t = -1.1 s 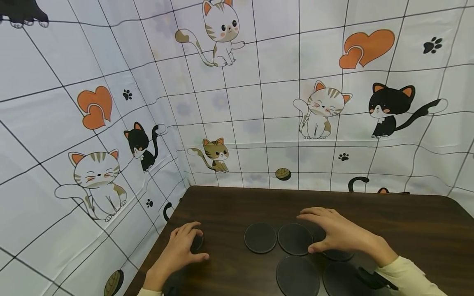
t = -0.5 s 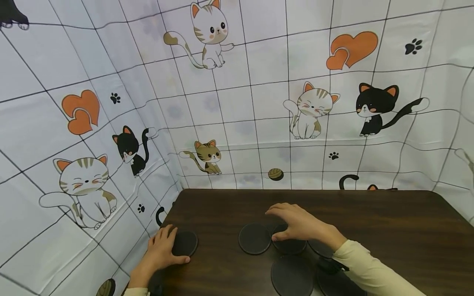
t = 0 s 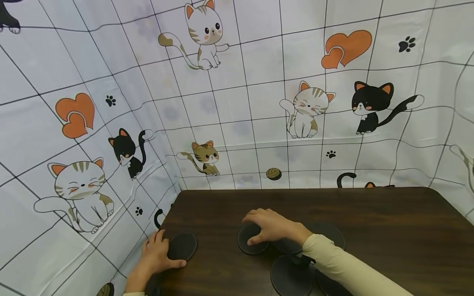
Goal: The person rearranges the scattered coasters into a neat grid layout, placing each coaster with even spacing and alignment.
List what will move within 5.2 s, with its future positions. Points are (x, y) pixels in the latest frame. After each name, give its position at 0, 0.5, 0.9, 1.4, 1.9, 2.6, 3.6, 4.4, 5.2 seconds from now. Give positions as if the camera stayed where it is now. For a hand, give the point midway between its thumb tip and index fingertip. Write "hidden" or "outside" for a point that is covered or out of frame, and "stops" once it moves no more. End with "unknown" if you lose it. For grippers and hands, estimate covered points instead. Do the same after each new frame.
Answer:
round black coaster: (182, 247) (182, 247) (182, 247) (182, 247) (184, 250) (185, 250) (197, 240) (221, 233) (235, 245)
left hand: (180, 252) (182, 251) (182, 251) (182, 251) (182, 253) (183, 254) (193, 243) (216, 235) (229, 248)

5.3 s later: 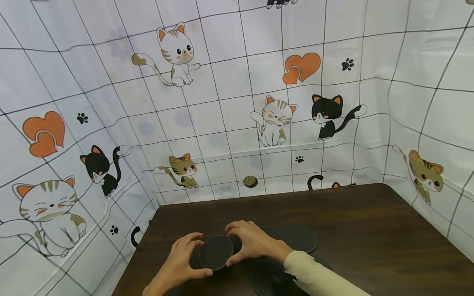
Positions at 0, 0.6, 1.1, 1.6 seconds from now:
round black coaster: (216, 252) (229, 274) (230, 283) (230, 281)
left hand: (210, 256) (223, 278) (223, 287) (224, 285)
right hand: (229, 249) (243, 268) (242, 282) (243, 280)

